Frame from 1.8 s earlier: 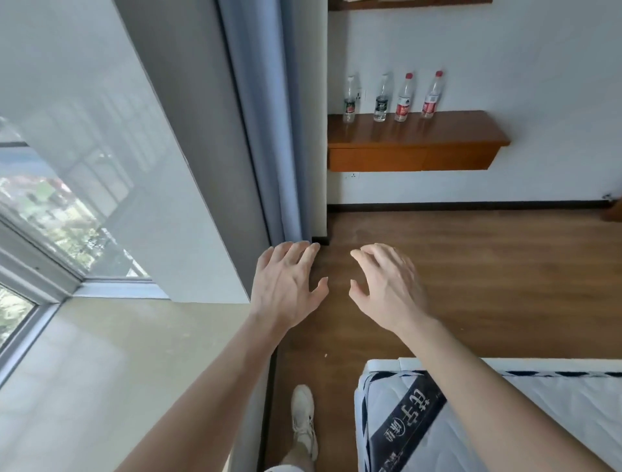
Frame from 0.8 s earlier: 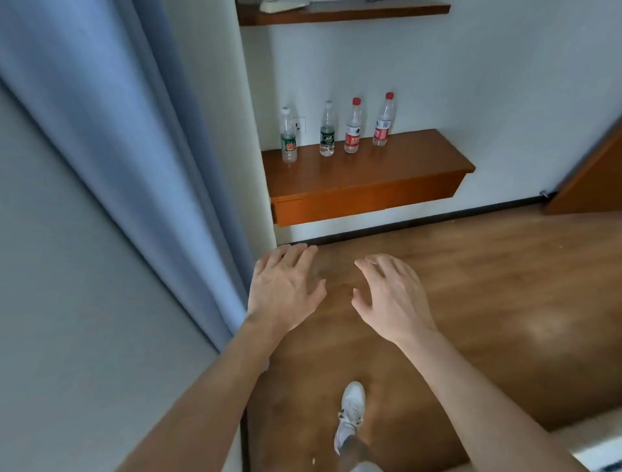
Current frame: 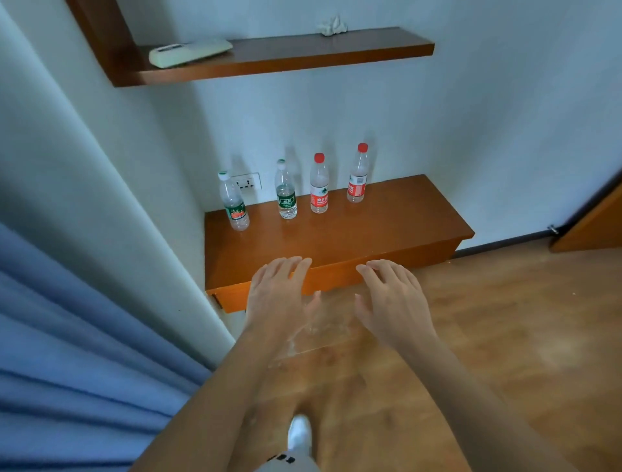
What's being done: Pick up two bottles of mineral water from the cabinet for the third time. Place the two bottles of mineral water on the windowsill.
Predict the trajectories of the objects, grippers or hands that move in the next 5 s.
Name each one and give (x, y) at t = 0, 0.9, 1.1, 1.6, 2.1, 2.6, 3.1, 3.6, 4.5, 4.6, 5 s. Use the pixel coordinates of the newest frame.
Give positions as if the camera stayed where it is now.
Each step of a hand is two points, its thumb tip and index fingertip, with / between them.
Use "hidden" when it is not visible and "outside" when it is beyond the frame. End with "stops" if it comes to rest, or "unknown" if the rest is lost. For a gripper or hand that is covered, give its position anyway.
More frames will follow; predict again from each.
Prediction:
red-capped water bottle: (319, 185) (319, 185) (319, 185) (319, 185) (319, 181) (329, 163) (308, 152) (267, 186) outside outside hidden
red-capped water bottle: (359, 174) (359, 174) (359, 174) (359, 174) (358, 171) (364, 154) (344, 145) (292, 159) (279, 429) outside outside
left hand: (321, 288)/(309, 257) (329, 198)/(318, 184) (328, 201)/(317, 189) (331, 194)/(304, 185) (333, 183)/(311, 174) (343, 162)/(325, 154) (325, 151)/(304, 138) (283, 174)/(257, 172) outside outside unknown
right hand: (357, 298)/(362, 274) (357, 200)/(361, 187) (364, 199)/(369, 188) (360, 188)/(369, 174) (347, 182)/(353, 176) (351, 159)/(362, 148) (329, 158)/(339, 141) (287, 179)/(278, 155) (312, 462)/(265, 447) outside outside

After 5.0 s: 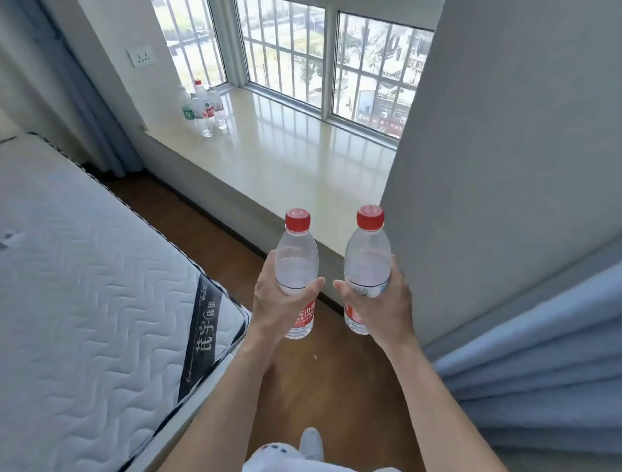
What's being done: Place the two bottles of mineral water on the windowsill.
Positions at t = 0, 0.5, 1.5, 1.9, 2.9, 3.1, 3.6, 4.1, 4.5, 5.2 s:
red-capped water bottle: (296, 273) (248, 193) (181, 106) (117, 75) (104, 27) (120, 22) (161, 16) (200, 46) (220, 77) (230, 98)
red-capped water bottle: (367, 270) (301, 188) (208, 96) (148, 70) (133, 30) (144, 23) (183, 22) (216, 49) (236, 87) (247, 112)
left hand: (325, 281)/(299, 256) (273, 206)/(248, 185) (200, 119)/(177, 112) (140, 93)/(120, 83) (126, 50)/(113, 39) (142, 47)/(129, 34) (179, 41)/(178, 34) (211, 73)/(214, 70) (230, 101)/(231, 98) (240, 122)/(242, 114)
right hand: (336, 284)/(366, 260) (283, 209)/(307, 192) (204, 124)/(213, 112) (148, 96)/(156, 85) (137, 57)/(144, 49) (147, 49)/(157, 44) (188, 49)/(198, 46) (220, 74)/(230, 72) (235, 105)/(247, 109) (244, 129)/(255, 134)

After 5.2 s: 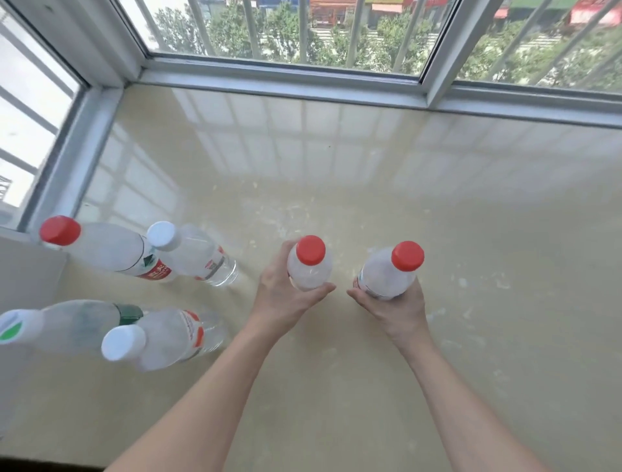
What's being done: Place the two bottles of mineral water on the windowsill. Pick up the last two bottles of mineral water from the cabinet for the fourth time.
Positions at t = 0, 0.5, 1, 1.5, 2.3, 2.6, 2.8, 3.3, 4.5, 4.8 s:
red-capped water bottle: (309, 264) (315, 271) (315, 281) (315, 281) (315, 281) (315, 281) (315, 281) hidden hidden hidden
left hand: (335, 285)/(312, 247) (330, 295)/(314, 265) (313, 313)/(292, 274) (344, 426)/(312, 342) unknown
right hand: (348, 291)/(372, 274) (351, 301)/(368, 276) (365, 308)/(389, 264) (472, 373)/(476, 312) unknown

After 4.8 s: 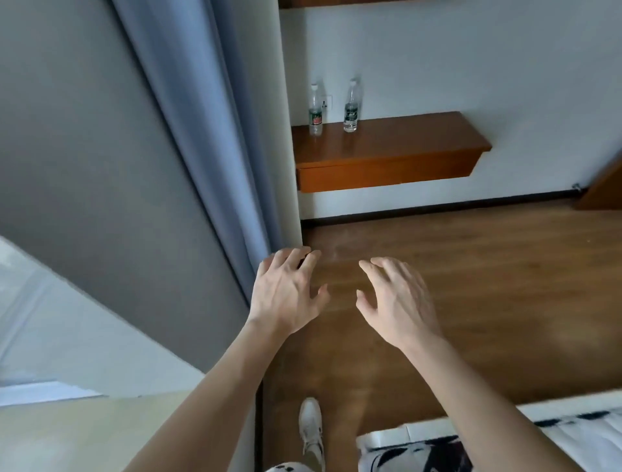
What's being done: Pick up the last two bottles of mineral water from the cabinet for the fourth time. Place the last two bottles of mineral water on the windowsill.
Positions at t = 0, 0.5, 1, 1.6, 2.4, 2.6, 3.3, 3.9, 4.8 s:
water bottle with green and orange label: (315, 111) (315, 111) (315, 111) (315, 111) (315, 111) (315, 111) (315, 112) (329, 81) (316, 90)
water bottle with green label: (351, 107) (351, 107) (351, 107) (351, 107) (351, 107) (351, 107) (351, 108) (358, 75) (332, 78)
left hand: (323, 288)/(313, 261) (350, 182)/(346, 163) (382, 134)/(378, 120) (384, 101)/(377, 88) (333, 117)/(322, 114) (326, 116)/(311, 113) (326, 110)/(309, 108) (342, 73)/(324, 77) (326, 81)/(310, 82)
right hand: (364, 294)/(368, 269) (371, 201)/(380, 183) (398, 150)/(406, 137) (401, 108)/(403, 98) (370, 109)/(369, 103) (362, 111)/(365, 104) (344, 113)/(350, 106) (347, 74)/(354, 69) (330, 84)/(324, 72)

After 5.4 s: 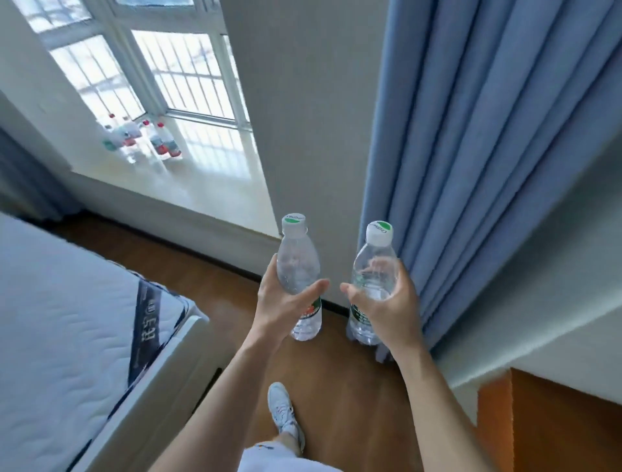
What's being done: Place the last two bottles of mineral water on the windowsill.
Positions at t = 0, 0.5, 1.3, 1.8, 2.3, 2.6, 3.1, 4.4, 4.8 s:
water bottle with green and orange label: (299, 277) (167, 219) (108, 167) (88, 137) (49, 137) (1, 126) outside (108, 122) (134, 136)
water bottle with green label: (372, 283) (227, 210) (158, 160) (128, 128) (87, 126) (42, 117) (32, 115) (123, 131) (150, 147)
left hand: (329, 286)/(304, 259) (185, 211)/(164, 200) (124, 157)/(102, 155) (106, 133)/(80, 121) (64, 130)/(39, 124) (18, 122)/outside (10, 119)/outside (106, 119)/(112, 118) (130, 137)/(134, 134)
right hand: (342, 290)/(365, 269) (204, 220)/(222, 200) (140, 167)/(154, 154) (115, 134)/(124, 126) (75, 132)/(83, 124) (28, 121)/(35, 114) (18, 119)/(28, 112) (110, 130)/(123, 127) (139, 146)/(149, 144)

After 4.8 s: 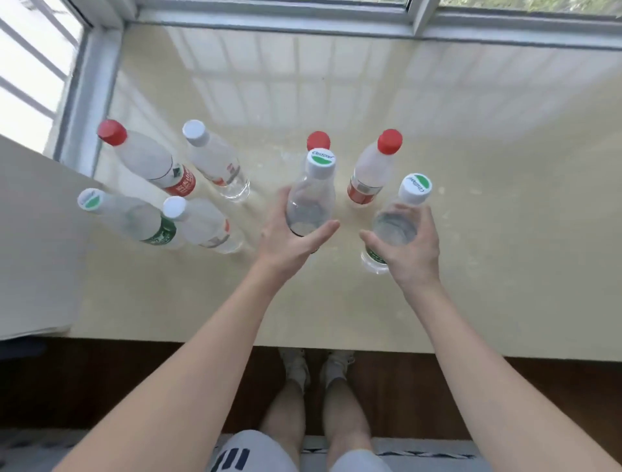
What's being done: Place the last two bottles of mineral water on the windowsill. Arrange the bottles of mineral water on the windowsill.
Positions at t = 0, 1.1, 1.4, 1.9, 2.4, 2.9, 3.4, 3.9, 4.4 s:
water bottle with green and orange label: (311, 200) (314, 213) (316, 220) (307, 219) (308, 231) (303, 223) (307, 220) stops
water bottle with green label: (395, 225) (381, 224) (381, 226) (380, 235) (380, 234) (384, 230) (381, 226) stops
left hand: (339, 223)/(311, 192) (339, 234)/(309, 204) (342, 246)/(308, 210) (331, 241)/(302, 210) (328, 235)/(303, 197) (312, 231)/(308, 200) (314, 229)/(316, 197) (330, 224)/(315, 190) (327, 228)/(311, 194)
right hand: (359, 236)/(390, 217) (347, 240)/(383, 209) (356, 254)/(387, 212) (368, 237)/(389, 205) (360, 241)/(382, 216) (371, 239)/(383, 208) (364, 237)/(381, 205) stops

